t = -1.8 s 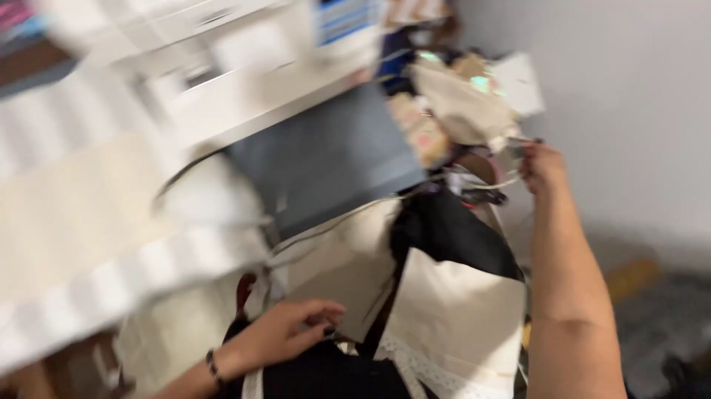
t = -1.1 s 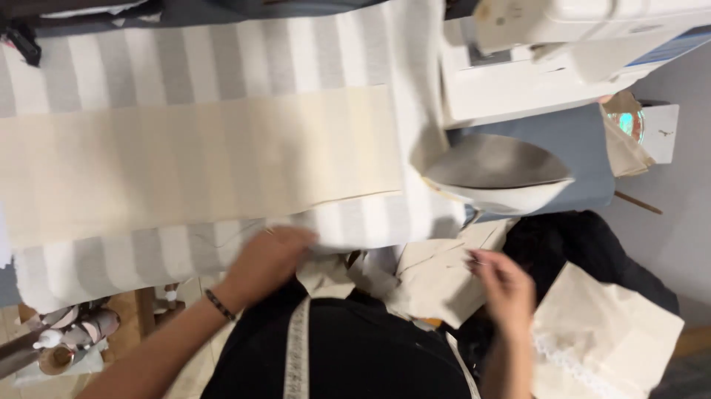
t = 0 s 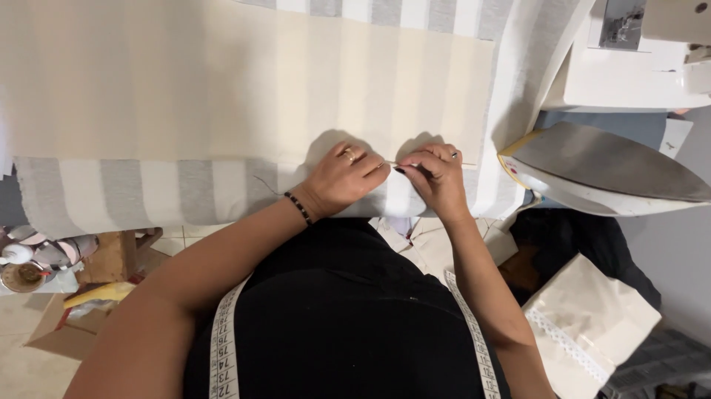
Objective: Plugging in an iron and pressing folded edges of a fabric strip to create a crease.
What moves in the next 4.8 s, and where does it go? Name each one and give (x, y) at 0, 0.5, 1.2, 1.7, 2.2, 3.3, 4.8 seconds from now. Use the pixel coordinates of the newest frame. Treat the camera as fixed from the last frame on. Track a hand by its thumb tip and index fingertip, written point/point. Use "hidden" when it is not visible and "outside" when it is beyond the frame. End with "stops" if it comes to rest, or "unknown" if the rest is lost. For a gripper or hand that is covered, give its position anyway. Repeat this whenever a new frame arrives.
white clothes iron: (602, 172) (602, 172) (602, 172) (602, 172) (602, 172) (460, 196) (624, 193)
cream fabric strip: (250, 89) (244, 83) (246, 87) (251, 89) (256, 92) (268, 93) (271, 93)
left hand: (383, 167)/(382, 168) (390, 167)/(384, 172) (391, 159)/(374, 165) (385, 161)/(373, 161) (385, 163)/(371, 165) (384, 161)/(371, 160) (342, 162)/(339, 174)
right hand: (399, 169)/(402, 164) (398, 171)/(400, 168) (398, 166)/(406, 168) (419, 163)/(428, 164) (580, 219)/(591, 219) (454, 204)/(452, 178) (659, 244)/(668, 215)

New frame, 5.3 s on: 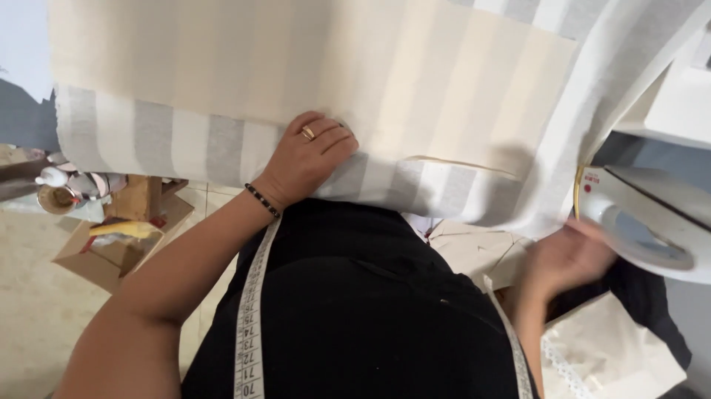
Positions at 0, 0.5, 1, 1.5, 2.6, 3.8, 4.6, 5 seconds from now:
cream fabric strip: (306, 64) (298, 64) (295, 65) (305, 66) (313, 70) (296, 68) (287, 69) (283, 66)
left hand: (344, 135)/(351, 146) (368, 143)/(357, 143) (369, 138)/(355, 131) (383, 145)/(372, 143) (399, 144)/(380, 147) (346, 136)/(333, 137) (305, 122)/(290, 126) (304, 124)/(288, 122)
right hand: (580, 228)/(576, 231) (399, 153)/(403, 151) (436, 163)/(433, 155) (452, 174)/(447, 169) (429, 161)/(431, 157) (393, 163)/(383, 156) (352, 153)/(343, 148) (323, 145)/(318, 142)

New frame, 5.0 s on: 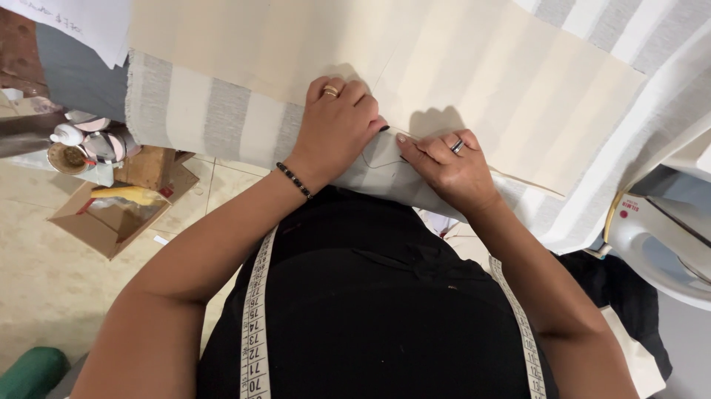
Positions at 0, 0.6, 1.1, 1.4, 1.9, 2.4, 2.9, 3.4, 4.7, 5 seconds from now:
cream fabric strip: (378, 61) (370, 53) (361, 46) (356, 37) (358, 29) (364, 28) (352, 15) (347, 13) (309, 3) outside
left hand: (382, 121)/(366, 117) (345, 101)/(330, 102) (312, 99)/(289, 91) (272, 67)/(271, 89) (270, 64)/(271, 85) (300, 72)/(273, 69) (236, 47)/(221, 61) (222, 77)/(192, 52) (144, 23)/(103, 15) (127, 13)/(98, 13)
right hand: (408, 147)/(403, 143) (379, 136)/(373, 131) (360, 110)/(342, 114) (354, 109)/(332, 109) (350, 112)/(328, 112) (337, 104)/(311, 99) (322, 93)/(292, 90) (295, 82)/(260, 76) (213, 52)/(174, 44) (191, 40)/(144, 33)

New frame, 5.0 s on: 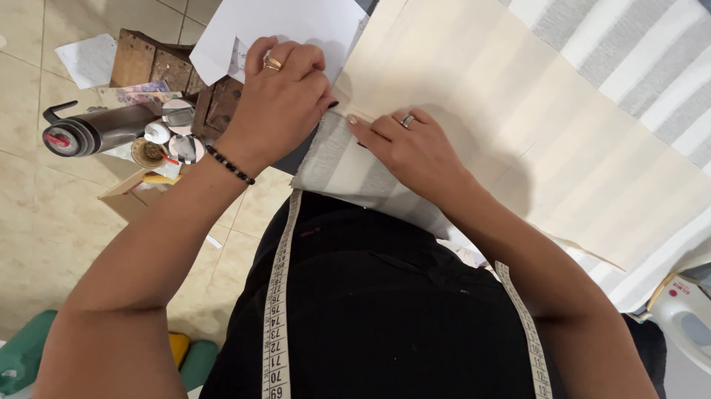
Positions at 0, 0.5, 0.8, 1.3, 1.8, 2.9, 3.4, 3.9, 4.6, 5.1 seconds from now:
cream fabric strip: (509, 122) (528, 123) (533, 125) (539, 142) (548, 150) (564, 180) (555, 181) (544, 177) (540, 173) (530, 164)
left hand: (331, 93)/(314, 94) (335, 93)/(320, 97) (339, 96)/(321, 100) (369, 116)/(365, 124) (483, 240)/(511, 209) (591, 262)/(579, 259) (600, 254)/(585, 254) (581, 241)/(574, 248) (558, 222)/(554, 234) (561, 228)/(550, 232)
right hand: (385, 126)/(353, 119) (404, 160)/(396, 137) (465, 199)/(449, 167) (520, 237)/(503, 201) (542, 247)/(541, 227) (599, 265)/(600, 262) (592, 260)/(592, 257) (584, 255)/(584, 255) (592, 254)/(605, 265) (612, 264)/(618, 266)

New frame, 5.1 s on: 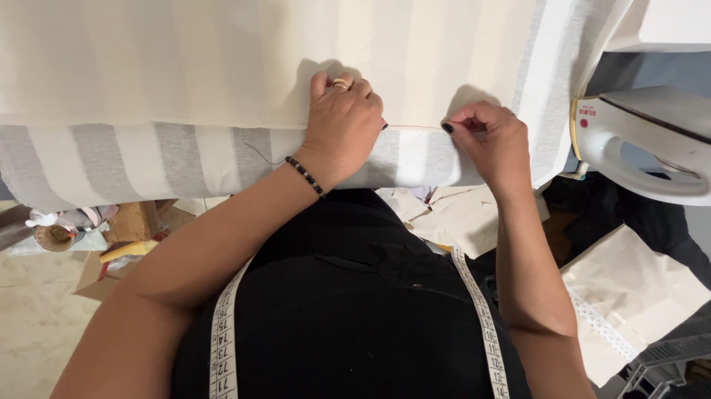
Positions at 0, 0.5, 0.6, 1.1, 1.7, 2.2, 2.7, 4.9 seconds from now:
white clothes iron: (644, 142) (644, 142) (644, 142) (553, 179) (515, 160) (481, 149) (460, 143) (667, 134)
cream fabric strip: (261, 58) (251, 48) (249, 48) (249, 54) (250, 57) (251, 59) (238, 60) (241, 36)
left hand: (377, 115)/(359, 125) (377, 115)/(360, 127) (375, 114)/(358, 126) (366, 112)/(360, 128) (360, 111)/(360, 126) (363, 108)/(361, 123) (351, 118)/(357, 125) (334, 118)/(342, 133)
right hand: (450, 126)/(451, 125) (673, 197)/(685, 198) (681, 193)/(688, 186) (560, 199)/(589, 158) (511, 169)/(512, 132) (474, 165)/(471, 125) (449, 160)/(444, 118) (595, 180)/(607, 174)

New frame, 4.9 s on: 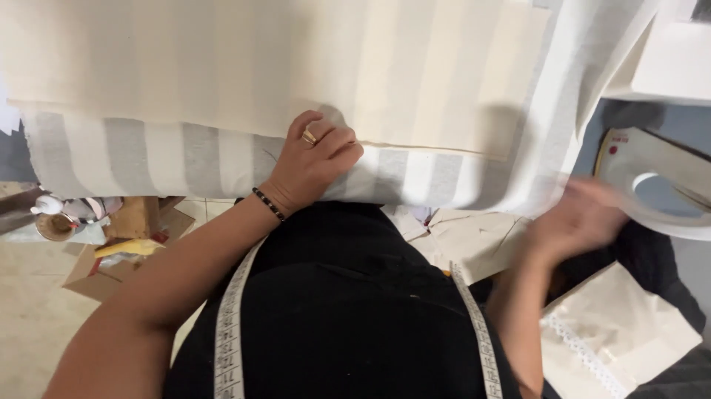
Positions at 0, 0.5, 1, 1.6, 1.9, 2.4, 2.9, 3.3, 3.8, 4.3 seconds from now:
white clothes iron: (658, 183) (658, 183) (658, 183) (658, 183) (658, 183) (658, 183) (633, 223) (448, 179) (437, 176) (431, 170)
cream fabric strip: (272, 61) (271, 71) (269, 76) (273, 74) (271, 72) (264, 67) (254, 70) (251, 76) (254, 75) (256, 77)
left hand: (347, 140)/(353, 155) (360, 138)/(356, 147) (366, 135)/(355, 143) (363, 142)/(355, 140) (361, 141)/(353, 140) (356, 133)/(345, 148) (356, 135)/(345, 148) (349, 133)/(345, 146) (350, 134)/(348, 146) (356, 134)/(349, 144)
right hand: (583, 219)/(595, 214) (380, 155)/(380, 148) (379, 151)/(385, 150) (394, 152)/(398, 146) (411, 150)/(415, 144) (691, 246)/(684, 243) (662, 232)/(668, 236) (433, 194)/(433, 154) (421, 190)/(418, 152) (417, 186)/(420, 147)

